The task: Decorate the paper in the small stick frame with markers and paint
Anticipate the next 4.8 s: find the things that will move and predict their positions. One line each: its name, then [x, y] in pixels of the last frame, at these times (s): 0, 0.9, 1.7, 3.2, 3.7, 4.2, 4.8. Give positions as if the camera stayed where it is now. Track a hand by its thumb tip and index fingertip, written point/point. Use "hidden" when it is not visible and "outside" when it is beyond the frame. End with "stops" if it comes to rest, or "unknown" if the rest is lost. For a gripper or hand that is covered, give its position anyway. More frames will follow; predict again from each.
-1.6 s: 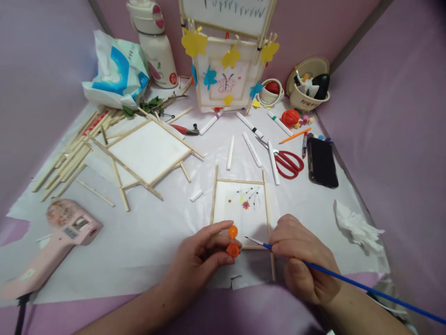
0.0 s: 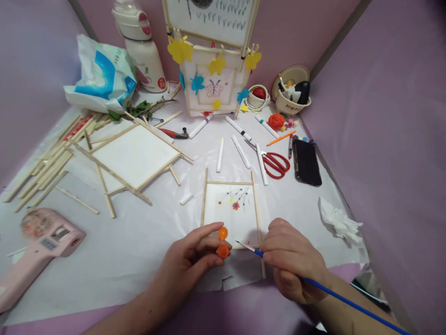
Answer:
small orange paint pot: [223, 243] [224, 244] [221, 247] [212, 251] [215, 262] [214, 261] [223, 253]
blue paintbrush: [317, 285] [313, 283] [274, 245] [208, 213] [218, 239] [214, 230] [214, 230]
white marker with pale yellow tip: [220, 154] [220, 154] [220, 154] [220, 154] [220, 154] [220, 154] [261, 153]
left hand: [221, 256]/[224, 227] [222, 259]/[226, 228] [218, 261]/[222, 230] [216, 270]/[214, 231] [219, 284]/[217, 243] [218, 284]/[216, 242] [222, 270]/[225, 235]
right hand: [279, 278]/[260, 262] [278, 271]/[259, 262] [256, 232]/[245, 221] [207, 233]/[186, 209] [203, 249]/[188, 230] [216, 197]/[199, 194] [250, 157]/[250, 158]

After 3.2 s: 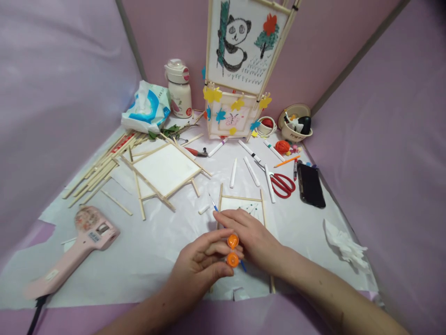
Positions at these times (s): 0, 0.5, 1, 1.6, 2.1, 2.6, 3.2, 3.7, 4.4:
small orange paint pot: [233, 251] [236, 259] [235, 259] [239, 257] stops
blue paintbrush: [222, 223] [231, 248] [227, 239] stops
white marker with pale yellow tip: [233, 173] [233, 173] [233, 173] [272, 173] [283, 232] stops
left hand: [236, 268]/[234, 234] [239, 280]/[239, 243] [238, 280]/[238, 242] [239, 272]/[241, 241] [238, 269]/[242, 239] [237, 269]/[242, 236] [238, 270]/[242, 237] stops
right hand: [225, 239]/[212, 214] [225, 250]/[213, 232] [233, 207]/[221, 203] [263, 176]/[262, 177] [270, 227]/[272, 227] [268, 229]/[272, 230] stops

